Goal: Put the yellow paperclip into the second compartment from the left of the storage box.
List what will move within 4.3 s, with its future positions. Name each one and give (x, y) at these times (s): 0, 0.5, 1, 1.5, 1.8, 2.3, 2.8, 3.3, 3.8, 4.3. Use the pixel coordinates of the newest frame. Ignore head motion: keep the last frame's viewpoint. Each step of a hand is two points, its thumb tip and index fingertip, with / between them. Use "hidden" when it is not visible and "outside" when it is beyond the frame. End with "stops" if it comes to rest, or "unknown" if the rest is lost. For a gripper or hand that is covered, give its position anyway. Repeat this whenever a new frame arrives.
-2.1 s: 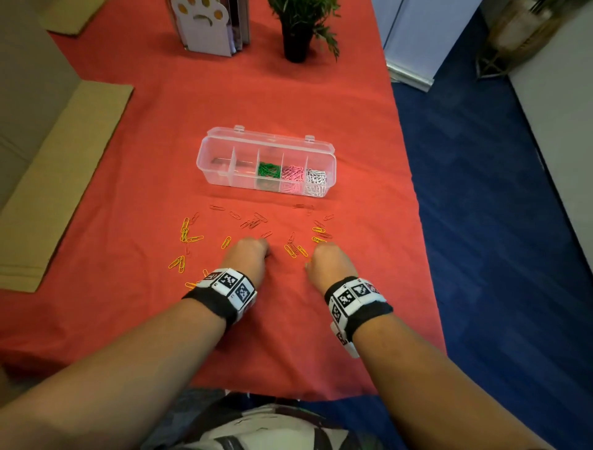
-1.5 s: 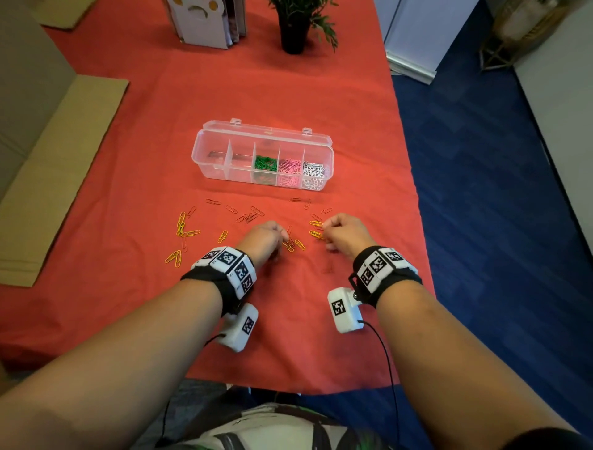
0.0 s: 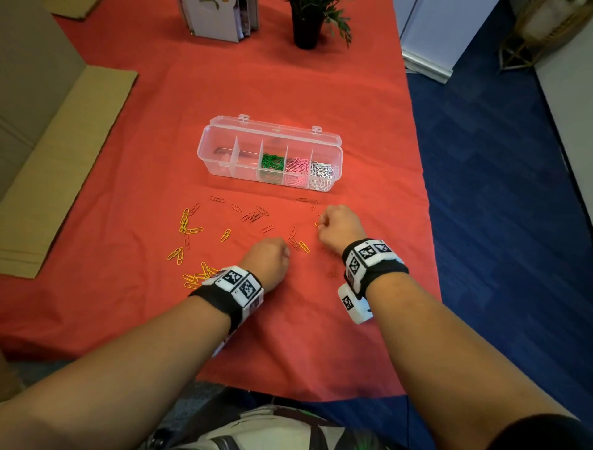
bunch of yellow paperclips: (186, 224) (186, 224) (186, 224) (186, 224) (179, 219) (184, 221) (178, 226) (172, 231) (165, 237) hidden
bunch of yellow paperclips: (319, 224) (324, 229) (329, 236) (262, 236) (223, 236) (230, 238) hidden hidden hidden (241, 259)
left hand: (283, 252)/(284, 254) (306, 245)/(307, 242) (295, 233)/(296, 245) (182, 208)/(185, 224) (185, 218)/(176, 210) (181, 214)/(181, 220) (182, 245)/(171, 253) (188, 257)/(180, 268) (181, 212)/(185, 224) (190, 222)/(188, 229)
right hand: (325, 225)/(322, 224) (334, 226)/(330, 224) (333, 237)/(329, 232) (247, 241)/(244, 246) (230, 238)/(224, 228) (235, 235)/(232, 233) (226, 266)/(223, 266) (235, 270)/(232, 262) (238, 279)/(240, 267) (233, 246)/(228, 247)

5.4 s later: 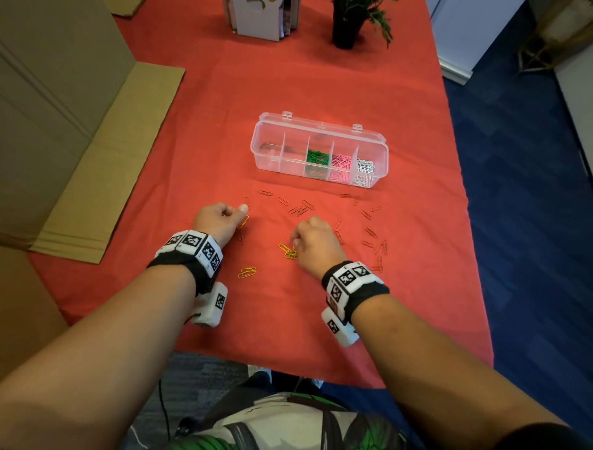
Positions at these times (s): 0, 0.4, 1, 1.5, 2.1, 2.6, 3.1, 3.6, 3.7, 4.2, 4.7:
bunch of yellow paperclips: (243, 223) (247, 221) (241, 253) (251, 245) (262, 234) hidden hidden hidden (308, 263) (298, 205) (288, 144)
bunch of yellow paperclips: (291, 252) (287, 250) (316, 241) (322, 238) (329, 235) hidden hidden hidden hidden (352, 238) (349, 222)
left hand: (245, 205)/(239, 220) (248, 221)/(243, 227) (252, 240)/(256, 243) (252, 273)/(247, 271) (263, 218)/(272, 221) (253, 277)/(243, 260) (254, 243)/(253, 250) (298, 240)/(299, 249) (312, 258)/(302, 257) (305, 233)/(308, 238) (300, 130)/(300, 126)
right hand: (298, 241)/(294, 240) (295, 256)/(296, 247) (311, 228)/(305, 228) (301, 251)/(299, 244) (327, 221)/(322, 221) (290, 248)/(286, 236) (301, 251)/(295, 242) (326, 251)/(326, 256) (333, 251)/(330, 256) (348, 227)/(345, 219) (356, 211)/(339, 208)

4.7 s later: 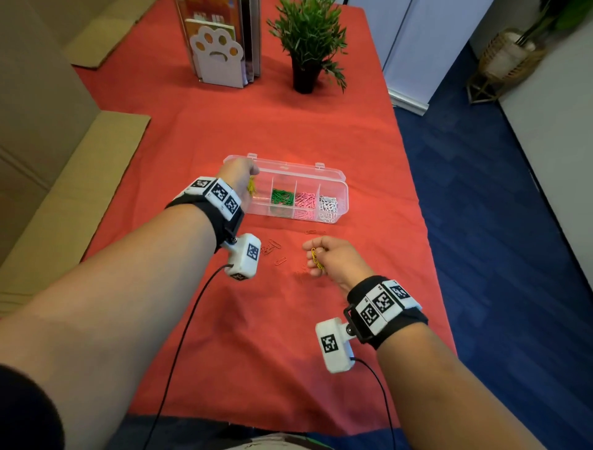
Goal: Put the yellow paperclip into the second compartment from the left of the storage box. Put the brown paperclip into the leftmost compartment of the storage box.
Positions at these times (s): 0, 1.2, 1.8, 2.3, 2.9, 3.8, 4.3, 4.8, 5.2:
bunch of yellow paperclips: (251, 186) (259, 200) stops
bunch of yellow paperclips: (316, 259) (260, 200) stops
left hand: (258, 177)/(260, 172) (214, 317)/(209, 299) (186, 272)/(191, 267) (208, 280)/(208, 282) (199, 245)/(206, 247) (228, 232)/(237, 227) (239, 239)/(234, 224) (237, 242)/(248, 242) (256, 228)/(260, 237)
right hand: (319, 249)/(303, 247) (288, 202)/(276, 182) (332, 276)/(322, 270) (341, 276)/(331, 273) (308, 279)/(302, 269) (307, 265)/(307, 255) (335, 246)/(327, 242) (312, 243)/(313, 230) (316, 262)/(311, 249)

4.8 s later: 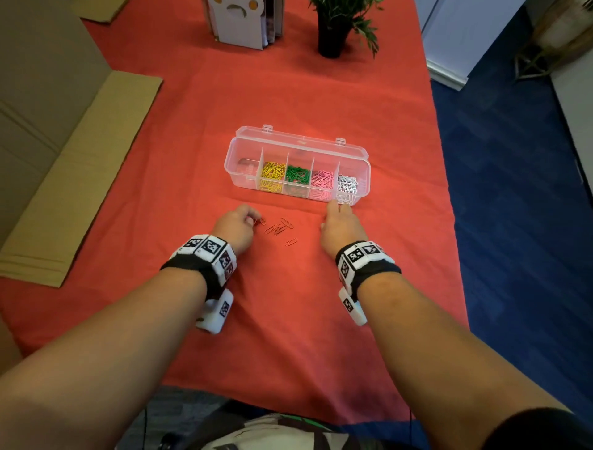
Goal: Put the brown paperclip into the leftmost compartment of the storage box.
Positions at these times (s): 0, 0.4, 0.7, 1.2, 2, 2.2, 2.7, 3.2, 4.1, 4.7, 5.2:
left hand: (247, 218)/(259, 219) (267, 205)/(271, 216) (282, 231)/(277, 224) (281, 237)/(279, 235) (269, 221)/(271, 233) (282, 236)/(271, 228) (280, 237)/(275, 237) (275, 244)/(262, 241) (282, 257)/(265, 248) (272, 245)/(278, 245) (291, 245)/(283, 253)
right hand: (326, 225)/(328, 211) (329, 245)/(325, 231) (325, 251)/(318, 241) (339, 267)/(331, 259) (347, 241)/(344, 234) (344, 238)/(339, 236) (327, 264)/(334, 252) (343, 252)/(340, 254) (357, 270)/(354, 263) (368, 267)/(366, 275) (358, 288)/(357, 279)

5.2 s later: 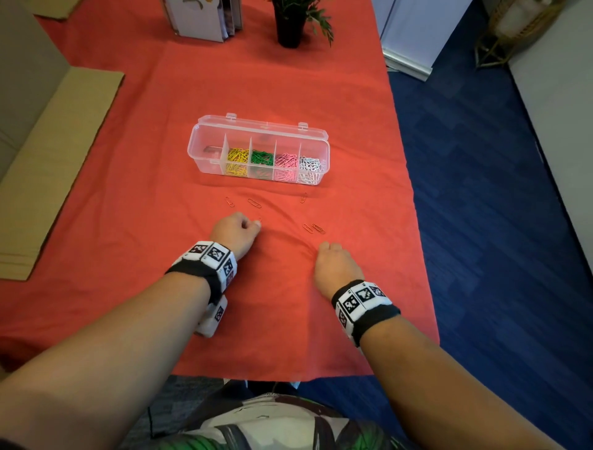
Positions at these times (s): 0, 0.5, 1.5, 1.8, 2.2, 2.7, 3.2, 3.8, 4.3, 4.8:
bunch of brown paperclips: hidden hidden hidden hidden (229, 210) hidden hidden hidden (200, 209) (214, 189)
bunch of brown paperclips: hidden (332, 237) (325, 218) (323, 212) hidden hidden hidden hidden hidden (282, 195)
left hand: (258, 223)/(250, 231) (258, 233)/(256, 240) (260, 221)/(256, 218) (260, 222)/(257, 223) (224, 202)/(233, 196) (229, 200)/(231, 190) (229, 196)/(230, 204) (247, 219)/(249, 211) (206, 199)/(210, 199) (200, 115)/(208, 118)
right hand: (324, 259)/(324, 252) (329, 224)/(321, 221) (308, 217)/(306, 214) (320, 193)/(310, 197) (311, 192)/(311, 193) (311, 191)/(316, 191) (284, 203)/(281, 204) (263, 195)/(263, 201) (251, 208)/(251, 204) (270, 177)/(266, 174)

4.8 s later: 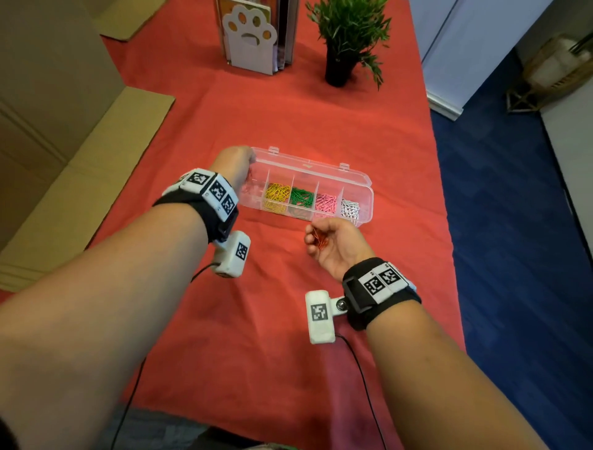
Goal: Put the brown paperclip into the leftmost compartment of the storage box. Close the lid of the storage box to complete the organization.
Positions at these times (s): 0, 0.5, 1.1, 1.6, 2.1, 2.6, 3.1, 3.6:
clear plastic storage box: (302, 189) (312, 196) (323, 212) (325, 212) (323, 219) stops
bunch of brown paperclips: (256, 232) (273, 214) stops
bunch of brown paperclips: (320, 238) (314, 208) (273, 216) stops
left hand: (252, 155)/(260, 159) (243, 203)/(252, 186) (255, 214)/(253, 199) (256, 214)/(263, 197) (271, 208)/(264, 195) stops
right hand: (314, 225)/(312, 222) (311, 220)/(302, 200) (328, 195)/(316, 174) (394, 208)/(392, 186) (374, 237)/(379, 200) (352, 247)/(370, 203) (285, 230)/(307, 198) (289, 232)/(308, 200)

